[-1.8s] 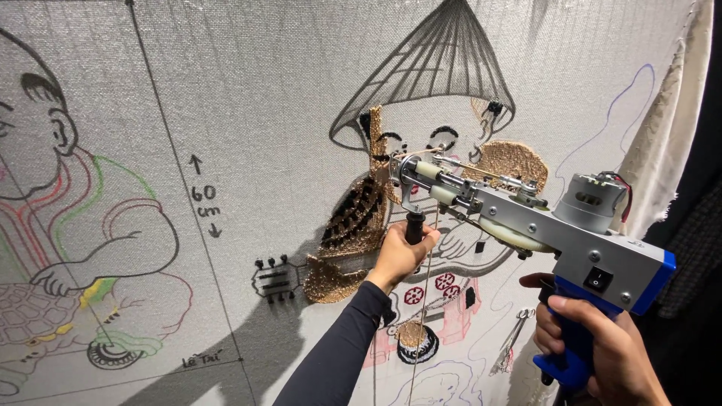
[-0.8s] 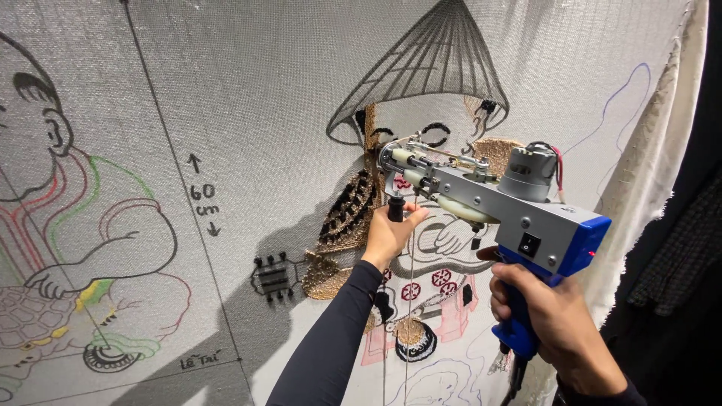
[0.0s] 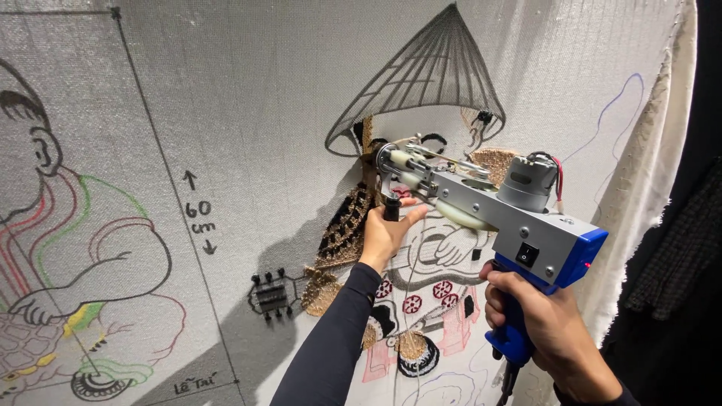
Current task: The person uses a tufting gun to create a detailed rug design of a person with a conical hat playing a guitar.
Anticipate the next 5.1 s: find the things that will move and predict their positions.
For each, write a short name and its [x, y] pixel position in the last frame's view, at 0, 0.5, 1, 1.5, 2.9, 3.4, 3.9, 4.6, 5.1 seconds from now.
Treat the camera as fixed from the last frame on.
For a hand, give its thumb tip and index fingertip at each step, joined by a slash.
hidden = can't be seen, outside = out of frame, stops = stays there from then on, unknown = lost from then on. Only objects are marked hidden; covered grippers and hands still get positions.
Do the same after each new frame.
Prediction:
blue and silver tufting gun: [502, 217] [513, 214] [545, 226] [547, 230] [500, 231] [513, 223] [524, 214] [544, 252] [423, 259]
tan yarn strand: [406, 276] [427, 265] [427, 286] [436, 290] [413, 283] [426, 278] [430, 265] [431, 303] [341, 350]
left hand: [425, 212]/[418, 207] [422, 203]/[422, 197] [431, 224]/[432, 225] [437, 234]/[437, 233] [425, 222]/[424, 226] [428, 212]/[427, 212] [430, 200]/[429, 204] [430, 248]/[435, 247] [326, 288]/[333, 289]
right hand: [496, 274]/[489, 275] [509, 277]/[492, 274] [555, 301]/[524, 284] [559, 304]/[530, 288] [497, 290]/[488, 278] [513, 284]/[503, 284] [520, 277]/[504, 276] [567, 322]/[530, 301] outside/[352, 385]

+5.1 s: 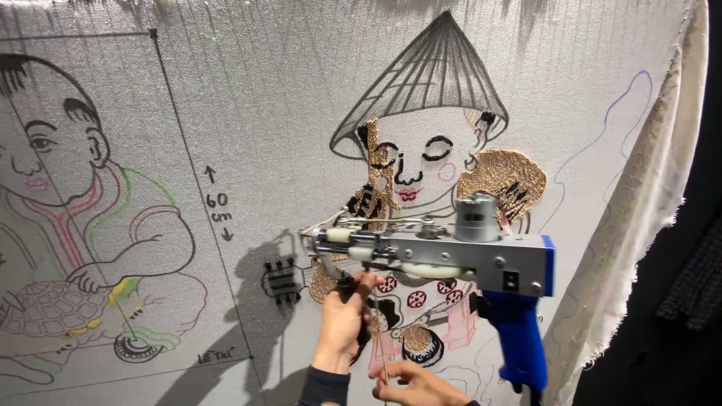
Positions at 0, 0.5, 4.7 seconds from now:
blue and silver tufting gun: [463, 255] [151, 244] hidden
tan yarn strand: [378, 338] [227, 349] hidden
left hand: [367, 278]/[373, 280] [81, 312]/[87, 310] unknown
right hand: [386, 393]/[387, 373] [592, 397]/[581, 389] [400, 167]/[398, 157]

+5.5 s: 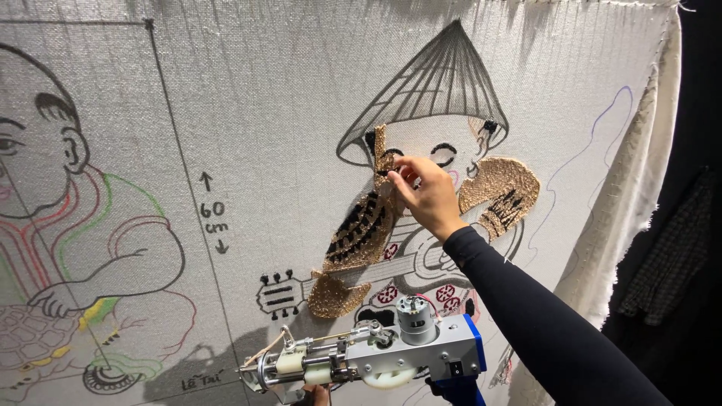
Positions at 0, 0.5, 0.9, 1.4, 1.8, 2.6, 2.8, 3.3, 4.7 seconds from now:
blue and silver tufting gun: hidden [403, 344] [473, 301] [562, 318] [635, 279] [624, 247] [622, 245] [578, 242] [556, 255]
tan yarn strand: hidden hidden [378, 393] [430, 388] [460, 344] [461, 321] [459, 321] [447, 312] [449, 305]
right hand: [396, 175]/[399, 166] [431, 270]/[421, 253] [531, 348]/[496, 346] [594, 367]/[565, 369] [660, 340]/[618, 344] [650, 313]/[611, 322] [647, 313]/[616, 325] [587, 307]/[564, 312] [548, 306]/[525, 321]

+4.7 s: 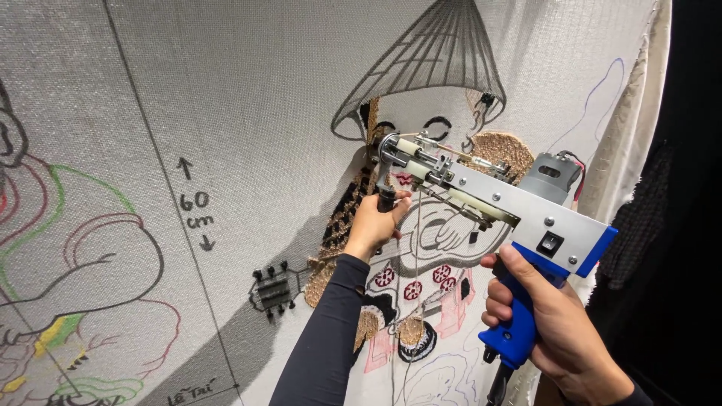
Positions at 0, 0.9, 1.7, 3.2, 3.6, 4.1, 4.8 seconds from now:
blue and silver tufting gun: [513, 203] [543, 221] [540, 214] [504, 203] [509, 203] [516, 196] [549, 214]
tan yarn strand: [416, 265] [424, 277] [430, 279] [406, 266] [412, 260] [427, 254] [423, 267]
left hand: [409, 199]/[409, 198] [434, 214]/[434, 213] [435, 216]/[435, 216] [417, 202]/[416, 199] [420, 198]/[414, 192] [415, 190]/[415, 184] [434, 210]/[435, 211]
right hand: [507, 248]/[487, 265] [552, 278]/[524, 279] [551, 271]/[518, 272] [507, 254]/[488, 267] [509, 252]/[494, 268] [516, 245]/[498, 262] [562, 269]/[527, 271]

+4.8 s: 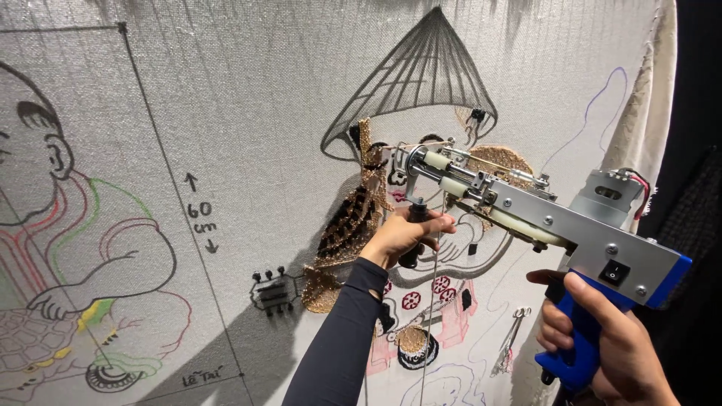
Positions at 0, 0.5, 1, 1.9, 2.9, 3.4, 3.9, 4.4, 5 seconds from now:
blue and silver tufting gun: [558, 223] [544, 224] [541, 220] [510, 208] [537, 215] [557, 249] [541, 254] [528, 257] [525, 262]
tan yarn strand: [434, 276] [434, 286] [431, 289] [430, 267] [427, 269] [442, 282] [443, 292] [436, 296] [432, 299]
left hand: [444, 220]/[447, 221] [442, 224]/[445, 223] [444, 224]/[446, 224] [425, 204]/[424, 203] [434, 209]/[438, 207] [428, 226]/[425, 220] [347, 163]/[345, 156] [344, 166]/[333, 157] [339, 157]/[330, 155]
right hand: [570, 279]/[537, 281] [556, 280]/[529, 281] [551, 273]/[522, 278] [506, 251]/[492, 269] [544, 268]/[519, 271] [566, 302]/[521, 298] [546, 303]/[507, 298] [535, 304]/[499, 301] [531, 310]/[497, 307]

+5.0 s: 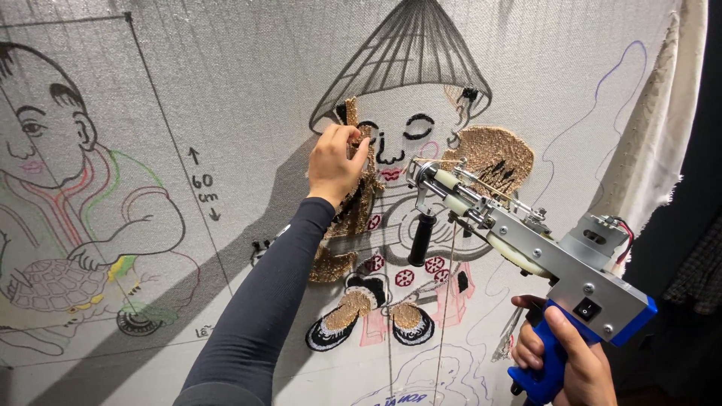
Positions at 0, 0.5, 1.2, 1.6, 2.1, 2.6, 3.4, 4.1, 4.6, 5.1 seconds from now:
blue and silver tufting gun: [553, 258] [554, 259] [552, 259] [549, 261] [557, 263] [551, 266] [551, 268] stops
tan yarn strand: [448, 288] [449, 290] [448, 289] [444, 289] [453, 293] [446, 295] [445, 297] [452, 300] [449, 302] [444, 302]
left hand: [364, 140]/[355, 138] [355, 149]/[349, 151] [359, 145]/[354, 144] [366, 145]/[358, 143] [353, 148]/[350, 150] [364, 155]/[357, 151] [368, 149]/[360, 148] [360, 154]/[355, 160] [370, 170]/[363, 173] [381, 192]/[372, 193]
right hand: [551, 310]/[518, 303] [552, 311]/[518, 307] [551, 312]/[519, 306] [549, 312]/[517, 309] [558, 315]/[522, 311] [553, 318]/[519, 313] [554, 321]/[521, 315] stops

